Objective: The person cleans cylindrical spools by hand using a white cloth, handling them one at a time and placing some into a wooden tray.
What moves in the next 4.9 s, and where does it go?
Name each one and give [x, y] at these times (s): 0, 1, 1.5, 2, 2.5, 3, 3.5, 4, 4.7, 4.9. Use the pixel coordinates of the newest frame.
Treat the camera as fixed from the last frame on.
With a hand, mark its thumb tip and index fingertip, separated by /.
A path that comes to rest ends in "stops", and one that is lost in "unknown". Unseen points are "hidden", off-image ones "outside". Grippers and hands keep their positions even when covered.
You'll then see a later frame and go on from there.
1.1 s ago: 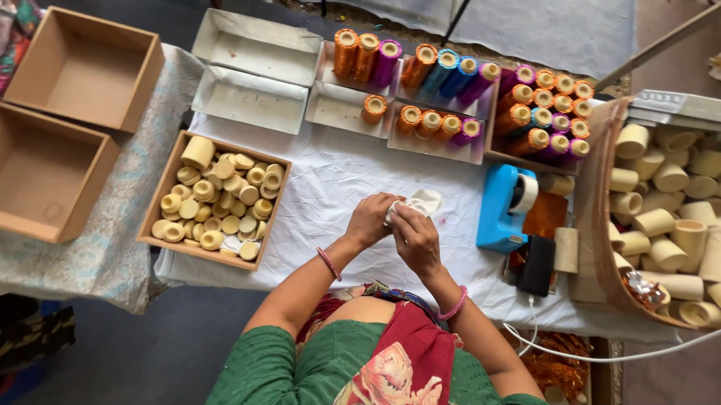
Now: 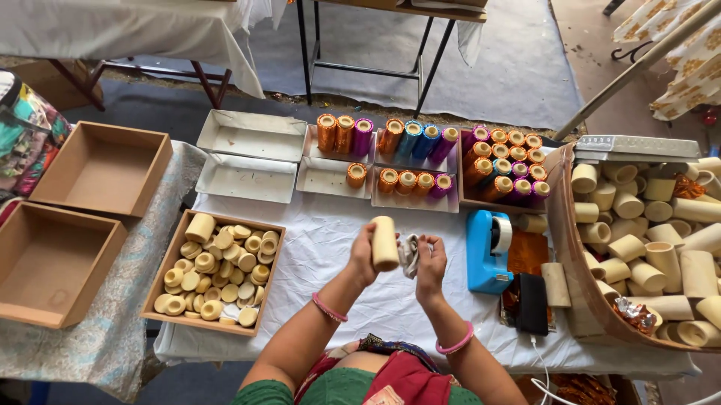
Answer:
cream cylindrical spool: [384, 243] [392, 234] [383, 248] [388, 252] [386, 245] [381, 246] [374, 246] [381, 240] [377, 257] [385, 247]
small white cloth: [410, 254] [413, 230] [407, 250] [413, 219] [410, 216] [408, 221] [405, 229] [375, 254] [408, 232] [382, 257]
left hand: [376, 223]/[385, 218] [397, 244]/[377, 218] [384, 260]/[381, 234] [378, 225]/[393, 224] [383, 233]/[386, 226] [370, 229]/[382, 230] [369, 232]/[377, 232] [366, 233]/[380, 234] [376, 246]/[383, 246] [367, 237]/[382, 244]
right hand: [423, 238]/[420, 240] [422, 232]/[414, 218] [409, 256]/[402, 237] [388, 242]/[390, 213] [410, 225]/[408, 208] [406, 231]/[406, 217] [394, 242]/[393, 231] [379, 263]/[375, 251] [391, 251]/[391, 241] [369, 276]/[368, 259]

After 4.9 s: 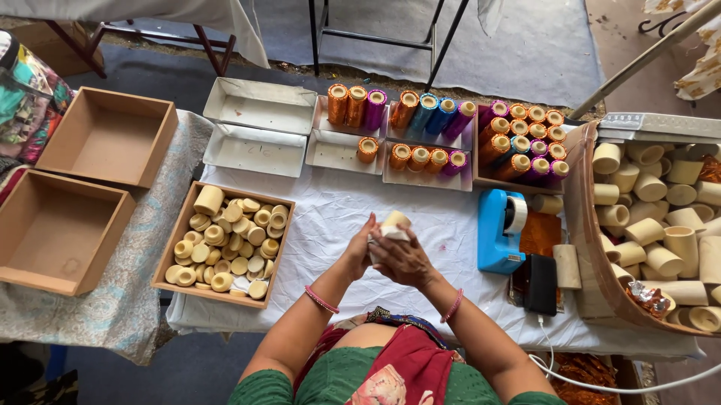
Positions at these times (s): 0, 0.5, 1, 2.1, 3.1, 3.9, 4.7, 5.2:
cream cylindrical spool: [392, 228] [379, 236] [385, 246] [376, 221] [384, 229] [373, 237] [384, 239] [385, 241]
small white cloth: [390, 237] [404, 254] [403, 233] [380, 228] [374, 231] [389, 224] [417, 223] [410, 217]
left hand: [374, 218]/[389, 225] [384, 248]/[375, 212] [398, 239]/[398, 226] [371, 207]/[382, 210] [374, 216]/[391, 220] [371, 217]/[385, 218] [380, 224]/[386, 222] [380, 225]/[390, 225]
right hand: [376, 257]/[375, 239] [402, 231]/[396, 230] [398, 208]/[389, 207] [375, 235]/[381, 204] [369, 253]/[368, 228] [378, 252]/[383, 232] [410, 224]/[413, 219] [402, 218]/[407, 208]

